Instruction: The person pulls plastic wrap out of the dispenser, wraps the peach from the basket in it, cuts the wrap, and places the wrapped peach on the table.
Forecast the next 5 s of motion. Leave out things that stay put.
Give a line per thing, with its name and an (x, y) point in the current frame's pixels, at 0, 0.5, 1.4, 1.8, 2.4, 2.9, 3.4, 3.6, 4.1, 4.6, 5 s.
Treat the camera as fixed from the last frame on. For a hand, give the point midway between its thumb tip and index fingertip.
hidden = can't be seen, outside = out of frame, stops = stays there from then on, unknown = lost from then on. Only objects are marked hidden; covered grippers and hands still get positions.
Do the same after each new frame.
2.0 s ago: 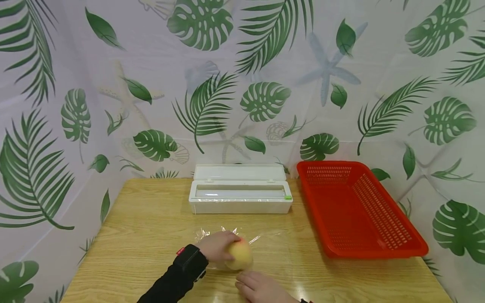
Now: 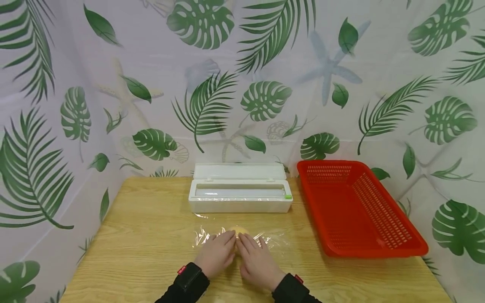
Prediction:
yellow-pink peach: (237, 240) (238, 241) (238, 240) (235, 240) (235, 234) (236, 232) (236, 226) (237, 227) (239, 224) (239, 223) (236, 221)
sheet of clear plastic wrap: (242, 237) (241, 237) (240, 235) (240, 234) (240, 231) (239, 229) (238, 225) (238, 224) (240, 222) stops
left hand: (243, 236) (240, 236) (243, 230) (242, 229) (241, 225) (243, 222) (244, 219) (245, 221) (246, 217) (248, 214) (246, 212)
right hand: (247, 243) (259, 241) (248, 237) (244, 233) (244, 230) (245, 224) (244, 219) (243, 219) (245, 217) stops

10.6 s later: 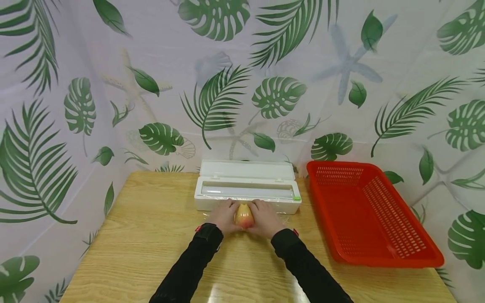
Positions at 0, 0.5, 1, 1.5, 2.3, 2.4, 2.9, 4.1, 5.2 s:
left hand: (250, 211) (242, 212) (229, 212) (219, 216) (210, 194) (214, 190) (245, 187) (299, 196) (297, 197)
right hand: (254, 211) (265, 212) (273, 214) (286, 212) (295, 192) (294, 191) (292, 191) (297, 194) (297, 194)

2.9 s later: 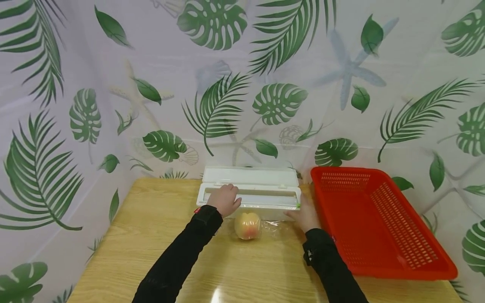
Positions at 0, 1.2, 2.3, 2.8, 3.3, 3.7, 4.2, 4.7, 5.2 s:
green slide cutter tab: (299, 205) (299, 206) (299, 207) (299, 207) (298, 208) (296, 207) (288, 206) (277, 205) (260, 204)
left hand: (247, 193) (303, 202) (301, 203) (300, 203) (300, 204) (298, 204) (291, 202) (281, 202) (266, 201)

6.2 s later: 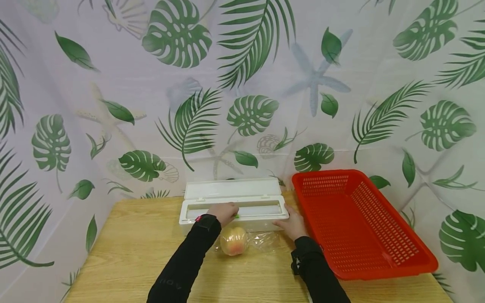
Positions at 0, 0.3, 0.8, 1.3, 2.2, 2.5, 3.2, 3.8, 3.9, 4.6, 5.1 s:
green slide cutter tab: (236, 216) (234, 216) (215, 217) (209, 217) (203, 216) (202, 216) (198, 216) (196, 216) (196, 216) (190, 217) (188, 217)
left hand: (242, 212) (240, 212) (223, 213) (218, 214) (212, 213) (211, 213) (209, 213) (206, 213) (205, 213) (202, 214) (199, 214)

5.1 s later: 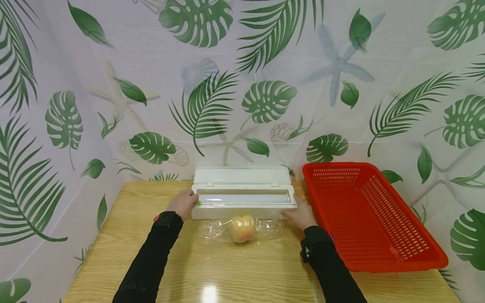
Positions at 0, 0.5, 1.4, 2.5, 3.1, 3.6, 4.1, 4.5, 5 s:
yellow-pink peach: (242, 228) (242, 228) (242, 228) (242, 228) (242, 228) (242, 228) (241, 230) (241, 231) (239, 238)
left hand: (208, 200) (208, 200) (204, 200) (225, 198) (235, 203) (234, 206) (238, 212) (240, 215) (246, 221)
right hand: (292, 197) (292, 197) (292, 197) (279, 196) (265, 204) (264, 207) (262, 212) (260, 214) (253, 222)

